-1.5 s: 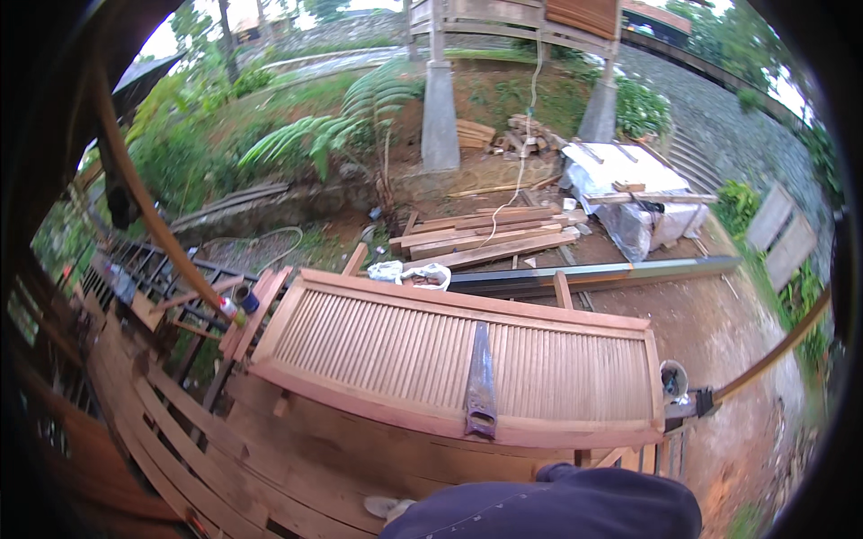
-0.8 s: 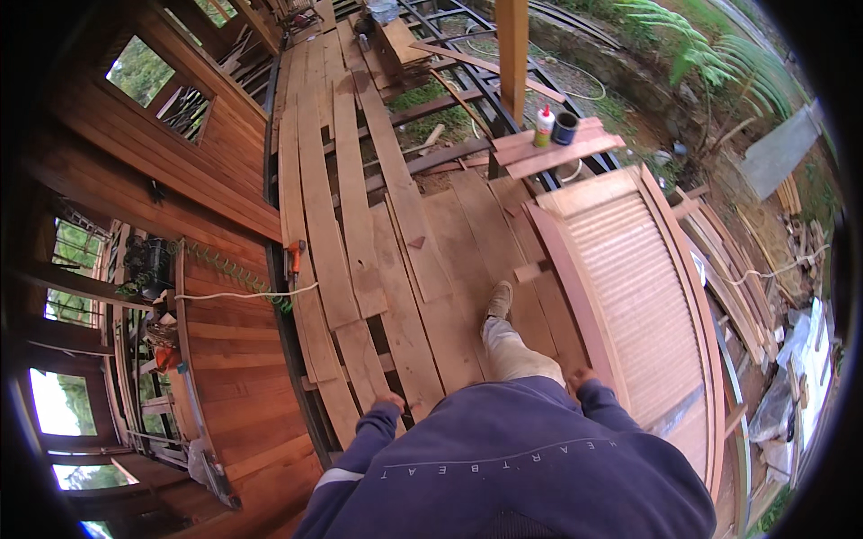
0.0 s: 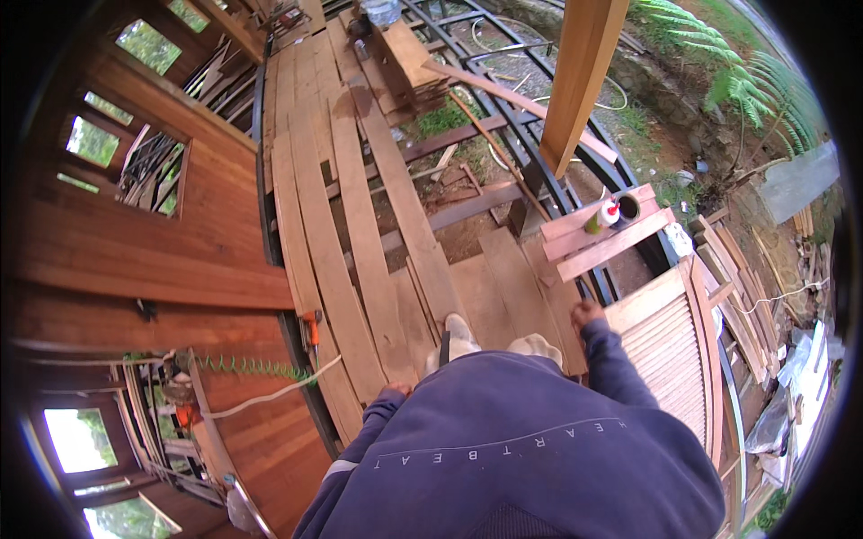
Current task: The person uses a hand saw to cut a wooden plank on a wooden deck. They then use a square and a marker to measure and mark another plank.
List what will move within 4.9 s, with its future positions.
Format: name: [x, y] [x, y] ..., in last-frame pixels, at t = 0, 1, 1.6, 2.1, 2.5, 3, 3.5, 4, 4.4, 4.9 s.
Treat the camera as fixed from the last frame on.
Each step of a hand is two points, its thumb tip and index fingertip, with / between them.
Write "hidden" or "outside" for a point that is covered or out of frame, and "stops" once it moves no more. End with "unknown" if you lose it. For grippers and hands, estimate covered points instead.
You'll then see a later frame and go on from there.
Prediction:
long reddish wooden plank: [519, 102] [519, 102] [501, 102] [503, 110] [500, 124] [462, 160] [468, 194] [574, 273] [604, 310] [576, 325]
left hand: [410, 389]/[408, 391] [490, 162]/[487, 165] [499, 113]/[502, 109] [494, 116]/[495, 115] [457, 136]/[455, 136] [430, 194]/[428, 194] [432, 242]/[429, 244] [520, 280]/[511, 267] [558, 324]/[547, 296] [527, 360]/[513, 334]
right hand: [572, 310]/[573, 309] [622, 56]/[635, 46] [635, 41]/[667, 50] [634, 47]/[666, 54] [603, 36]/[632, 38] [534, 201]/[555, 199] [465, 409]/[465, 415] [550, 424]/[551, 426] unknown

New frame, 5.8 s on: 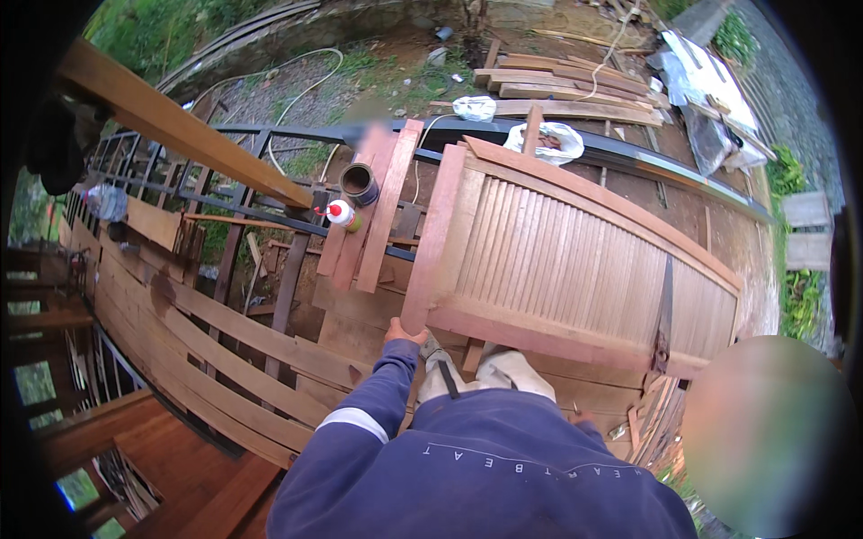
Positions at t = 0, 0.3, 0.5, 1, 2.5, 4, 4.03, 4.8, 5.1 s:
long reddish wooden plank: [423, 276] [441, 263] [447, 258] [434, 285] hidden [429, 286] stops
try square with teal handle: hidden hidden hidden hidden outside outside outside [512, 424] [502, 355]
black pencil: [576, 408] [556, 301] [566, 315] [593, 318] hidden hidden hidden [514, 421] [508, 396]
left hand: [426, 331]/[402, 320] [440, 315]/[414, 299] [445, 309]/[418, 293] [440, 329]/[412, 313] [457, 525]/[461, 521] outside/[359, 533] [390, 537]/[368, 529] [486, 432]/[491, 404] [479, 396]/[479, 389]
right hand: [570, 414]/[575, 413] [550, 308]/[555, 309] [562, 321]/[566, 321] [589, 325]/[593, 327] [374, 404]/[375, 395] [457, 467]/[461, 452] [449, 472]/[453, 456] [506, 432]/[502, 423] [497, 404]/[493, 394]

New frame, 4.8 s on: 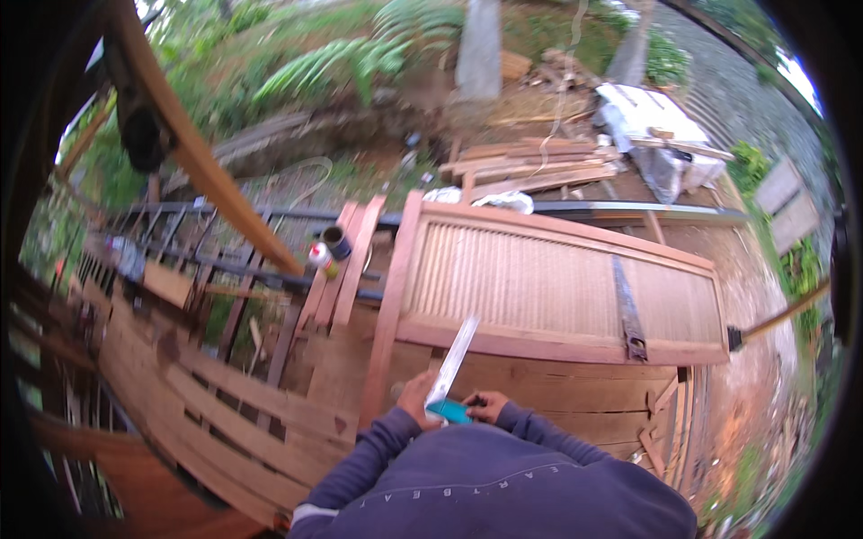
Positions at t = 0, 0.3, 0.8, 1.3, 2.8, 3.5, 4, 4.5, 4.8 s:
long reddish wooden plank: [392, 299] [392, 299] [392, 299] [403, 321] [398, 310] [403, 303] stops
try square with teal handle: [450, 368] [443, 328] [426, 299] [421, 291] [413, 287] stops
black pencil: [473, 402] [463, 378] [441, 332] [433, 322] [422, 325] stops
left hand: [442, 407]/[440, 373] [435, 380]/[437, 378] [398, 352]/[395, 349] [391, 354]/[385, 351] [385, 351]/[382, 350] [383, 357]/[381, 354] [388, 341]/[380, 334] [406, 285]/[398, 273] [407, 283]/[398, 269]
right hand: [466, 412]/[463, 406] [453, 385]/[450, 380] [434, 336]/[437, 334] [427, 324]/[431, 320] [423, 324]/[424, 320] stops

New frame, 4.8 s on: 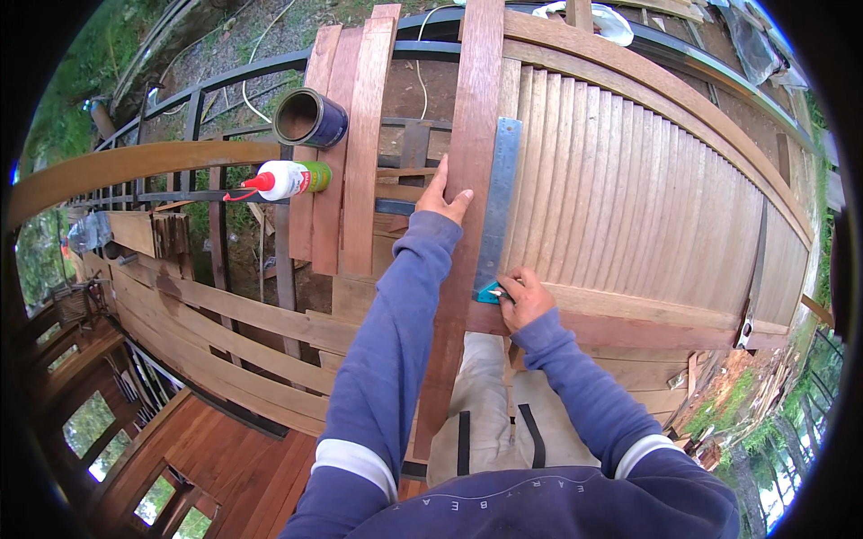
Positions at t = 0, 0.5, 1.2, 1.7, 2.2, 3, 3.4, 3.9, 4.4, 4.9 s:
long reddish wooden plank: [465, 226] [467, 224] [466, 226] [465, 223] [464, 224] [479, 188] [489, 184] [472, 240] [469, 269] [467, 261]
try square with teal handle: [499, 216] [499, 217] [502, 215] [498, 211] [497, 215] [506, 207] [518, 210] [517, 220] [517, 223] [508, 222]
black pencil: [503, 294] [502, 294] [504, 295] [502, 292] [500, 294] [510, 292] [527, 284] [528, 282] [534, 277] [533, 272]
left hand: [467, 193]/[444, 157] [468, 194]/[444, 156] [469, 193]/[445, 156] [467, 190]/[444, 152] [466, 193]/[442, 153] [476, 194]/[446, 161] [478, 194]/[450, 174] [451, 298]/[435, 279] [448, 328]/[436, 317] [444, 331]/[435, 318]
right hand: [504, 294]/[500, 281] [503, 295]/[501, 282] [508, 296]/[503, 281] [510, 297]/[502, 281] [511, 295]/[500, 282] [507, 291]/[503, 277] [520, 286]/[519, 275] [521, 288]/[522, 272] [529, 282]/[525, 268] [528, 280]/[523, 269]

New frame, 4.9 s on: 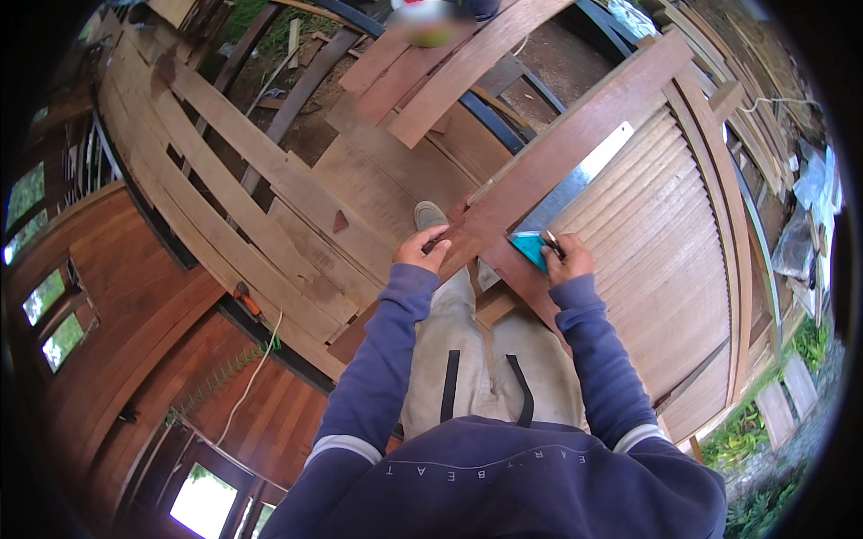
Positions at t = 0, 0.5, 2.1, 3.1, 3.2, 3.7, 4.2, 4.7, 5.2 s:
long reddish wooden plank: [510, 197] [515, 185] [522, 171] [524, 164] [528, 163] [532, 176] [523, 185] stops
black pencil: [554, 245] [551, 246] [535, 242] [530, 240] [533, 241] [545, 247] [453, 237] [434, 208] [446, 208]
left hand: [446, 243]/[443, 226] [443, 242]/[441, 227] [437, 242]/[436, 225] [436, 242]/[433, 225] [436, 242]/[434, 226] [460, 242]/[454, 221] [461, 238]/[470, 238] [432, 210]/[436, 200] [440, 209]/[446, 202]
right hand: [547, 249]/[548, 237] [547, 248]/[548, 239] [536, 247]/[533, 234] [532, 247]/[530, 233] [534, 248]/[533, 234] [544, 265]/[543, 239] [543, 209]/[559, 179] [597, 91]/[627, 83] [600, 90]/[625, 82]

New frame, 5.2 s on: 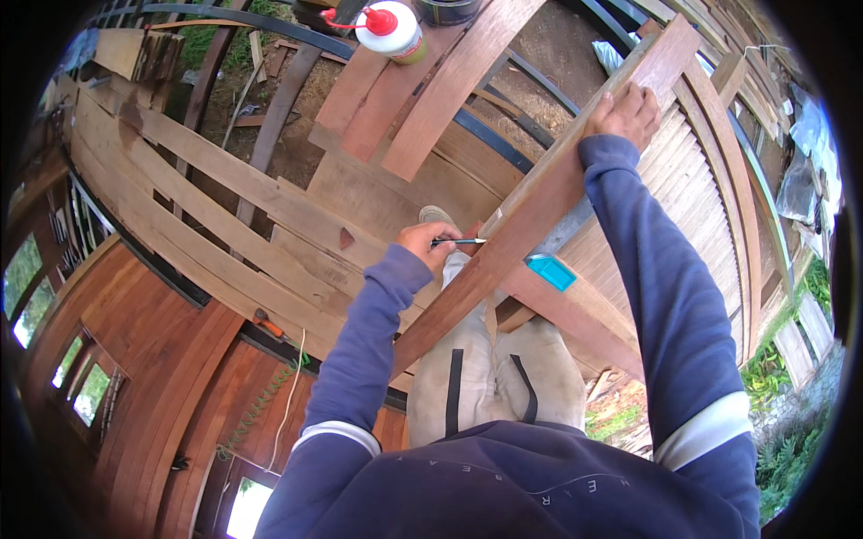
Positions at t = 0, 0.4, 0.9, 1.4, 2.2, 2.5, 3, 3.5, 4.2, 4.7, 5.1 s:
black pencil: [458, 241] [461, 256] [444, 245] [447, 245] [431, 249] [442, 244] [449, 245] [438, 240] hidden hidden [429, 236]
left hand: [453, 244]/[457, 234] [465, 260]/[470, 252] [453, 251]/[459, 245] [450, 248]/[456, 244] [422, 246]/[428, 243] [441, 247]/[447, 243] [456, 250]/[460, 247] [448, 243]/[452, 242] [439, 248]/[447, 245] [434, 244]/[440, 241] [432, 241]/[438, 238]

